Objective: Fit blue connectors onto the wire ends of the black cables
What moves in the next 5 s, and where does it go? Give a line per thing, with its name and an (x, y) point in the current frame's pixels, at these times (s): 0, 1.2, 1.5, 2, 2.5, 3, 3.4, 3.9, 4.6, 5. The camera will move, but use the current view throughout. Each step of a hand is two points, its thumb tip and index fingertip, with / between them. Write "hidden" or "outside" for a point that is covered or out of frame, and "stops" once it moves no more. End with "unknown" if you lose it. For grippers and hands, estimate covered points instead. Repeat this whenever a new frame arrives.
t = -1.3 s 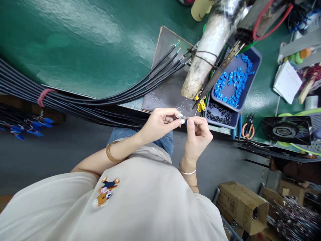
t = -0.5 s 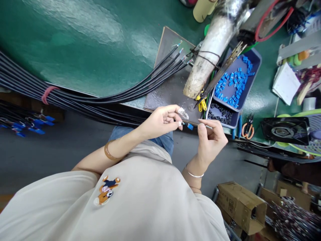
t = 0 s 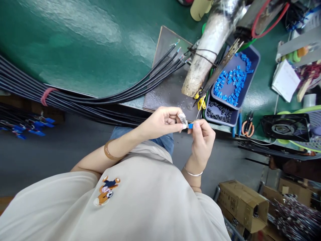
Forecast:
black cable: (172, 123) (173, 123) (172, 122) (173, 117) (177, 112) (177, 110) (177, 111) (177, 112) (177, 114) (174, 119)
blue connector: (190, 126) (190, 122) (189, 122) (190, 114) (193, 108) (192, 106) (194, 107) (194, 107) (194, 110) (193, 118)
thin silver solder wire: (199, 112) (198, 109) (197, 109) (208, 111) (192, 113) (193, 110) (193, 110) (193, 110) (197, 108) (196, 107)
left hand: (187, 129)/(183, 125) (185, 125)/(181, 124) (186, 125)/(180, 123) (186, 117)/(181, 115) (188, 112)/(184, 112) (187, 109)/(184, 112) (188, 110)/(184, 111) (187, 111)/(185, 113) (188, 114)/(185, 115) (191, 121)/(187, 122)
right hand: (195, 122)/(190, 130) (194, 116)/(192, 128) (194, 116)/(191, 128) (211, 121)/(215, 115) (193, 117)/(196, 117) (193, 114)/(196, 114) (193, 114)/(196, 114) (193, 115)/(195, 114) (196, 114)/(198, 114) (195, 116)/(199, 118)

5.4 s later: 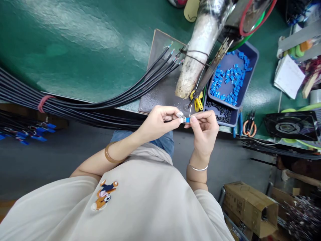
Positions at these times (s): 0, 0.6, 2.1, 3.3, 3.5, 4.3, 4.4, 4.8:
black cable: (169, 120) (170, 114) (169, 113) (169, 113) (169, 114) (162, 134) (161, 134) (147, 135)
blue connector: (188, 120) (189, 111) (190, 110) (190, 109) (189, 110) (181, 136) (180, 137) (165, 129)
thin silver solder wire: (191, 110) (189, 115) (190, 114) (190, 114) (190, 115) (202, 115) (201, 115) (202, 117)
left hand: (184, 123)/(182, 124) (185, 114)/(183, 117) (184, 112)/(184, 114) (187, 114)/(185, 112) (187, 115)/(183, 114) (174, 140)/(174, 141) (174, 141)/(174, 141) (159, 135)/(163, 133)
right hand: (190, 117)/(194, 120) (190, 120)/(193, 118) (190, 118)/(192, 119) (190, 119)/(192, 120) (189, 119)/(191, 122) (205, 125)/(208, 129) (205, 125)/(208, 129) (214, 124)/(216, 127)

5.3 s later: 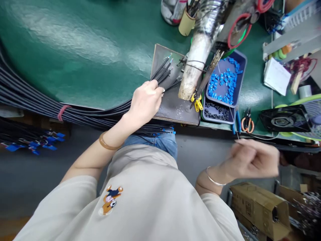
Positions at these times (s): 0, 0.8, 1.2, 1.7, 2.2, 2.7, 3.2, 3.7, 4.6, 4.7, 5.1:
black cable: (170, 87) (169, 102) (174, 106) (179, 127) (167, 131) (149, 139) (165, 127) (174, 121) (144, 134) (139, 138) (163, 128)
blue connector: hidden hidden hidden hidden hidden hidden (221, 104) (194, 117) (221, 122) (221, 122) (195, 123)
thin silver solder wire: (236, 131) (221, 90) (216, 91) (219, 84) (219, 82) (233, 77) (217, 97) (191, 118) (215, 111) (214, 116) (209, 112)
left hand: (161, 93)/(161, 94) (166, 106)/(167, 106) (168, 111)/(171, 110) (192, 131)/(189, 133) (182, 123)/(180, 128) (171, 145)/(178, 151) (180, 121)/(175, 124) (187, 122)/(183, 123) (174, 150)/(171, 163) (174, 150)/(175, 155) (177, 124)/(173, 124)
right hand: (245, 143)/(233, 141) (230, 111)/(231, 112) (223, 97)/(225, 98) (224, 96)/(226, 96) (226, 95)/(227, 95) (238, 93)/(240, 91) (223, 106)/(223, 108) (196, 122)/(196, 123) (219, 123)/(223, 124) (223, 125)/(225, 126) (196, 126)/(198, 127)

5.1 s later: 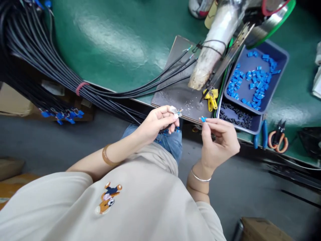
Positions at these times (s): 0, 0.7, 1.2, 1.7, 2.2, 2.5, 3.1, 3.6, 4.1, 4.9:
black cable: (166, 118) (179, 109) (179, 109) (181, 109) (181, 114) (181, 115) (180, 110) (184, 106) stops
blue connector: (203, 119) (202, 109) (199, 111) (207, 113) (203, 113) (204, 112) (206, 111) (202, 105) (202, 104) (205, 101)
thin silver solder wire: (223, 108) (212, 98) (212, 101) (216, 104) (213, 103) (213, 104) (212, 103) (200, 110) (201, 109) (201, 106)
left hand: (182, 116)/(177, 117) (194, 111)/(189, 114) (193, 111)/(188, 109) (195, 112)/(190, 113) (197, 117)/(191, 116) (195, 118)/(191, 118) (192, 115)/(187, 111) (195, 107)/(193, 110) (196, 105)/(193, 108) (196, 103)/(188, 107)
right hand: (204, 123)/(206, 125) (204, 116)/(206, 117) (200, 117)/(200, 116) (209, 120)/(210, 120) (205, 120)/(206, 121) (207, 120)/(208, 119) (208, 120)/(210, 119) (201, 116)/(201, 117) (201, 114)/(201, 116) (201, 111)/(201, 113)

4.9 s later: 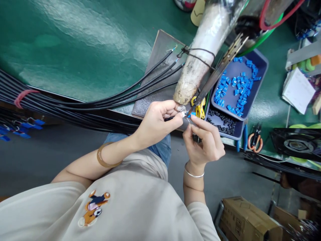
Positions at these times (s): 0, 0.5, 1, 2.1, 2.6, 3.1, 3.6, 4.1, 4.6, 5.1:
black cable: (169, 118) (170, 121) (171, 120) (170, 119) (170, 120) (169, 121) (170, 123) (169, 122) (167, 124) (163, 127)
blue connector: (192, 115) (189, 119) (190, 118) (191, 117) (190, 117) (188, 118) (189, 119) (188, 120) (192, 131) (186, 133)
thin silver solder wire: (188, 120) (189, 121) (188, 120) (187, 119) (188, 120) hidden hidden hidden (197, 117) (196, 117)
left hand: (183, 117)/(174, 122) (183, 120)/(178, 125) (183, 120)/(180, 122) (182, 118)/(180, 122) (183, 120)/(179, 123) (182, 120)/(178, 124) (183, 121)/(180, 124) (185, 122)/(180, 123) (181, 131)/(175, 134) (178, 132)/(173, 136)
right hand: (188, 125)/(188, 129) (189, 125)/(189, 125) (188, 125)/(189, 125) (188, 124)/(189, 125) (187, 125)/(189, 127) (187, 126)/(188, 128) (187, 125)/(187, 126) (186, 127)/(186, 130) (200, 126)/(203, 129) (187, 131)/(190, 134)

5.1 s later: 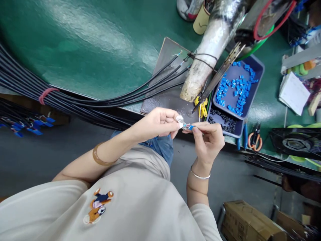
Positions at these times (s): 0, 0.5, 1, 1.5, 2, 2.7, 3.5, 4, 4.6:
black cable: (170, 123) (171, 126) (172, 133) (172, 123) (172, 129) (172, 122) (173, 121) (174, 122) (172, 126)
blue connector: (191, 128) (195, 126) (196, 127) (194, 126) (191, 145) (194, 132) (192, 130) (190, 130) hidden
thin silver solder wire: (200, 114) (201, 115) (201, 117) (200, 117) (229, 89) (214, 108) (203, 116) stops
left hand: (184, 127)/(179, 131) (185, 129)/(183, 132) (185, 130)/(185, 135) (187, 127)/(183, 126) (185, 146)/(182, 140) (189, 130)/(182, 130) (190, 127)/(184, 127) (190, 129)/(184, 127) (179, 134)/(181, 132)
right hand: (192, 127)/(195, 130) (190, 131)/(187, 132) (191, 131)/(190, 134) (201, 131)/(196, 131) (217, 117)/(217, 118) (219, 124)/(222, 124) (195, 127)/(194, 128) (193, 126)/(191, 127) (188, 132)/(186, 129)

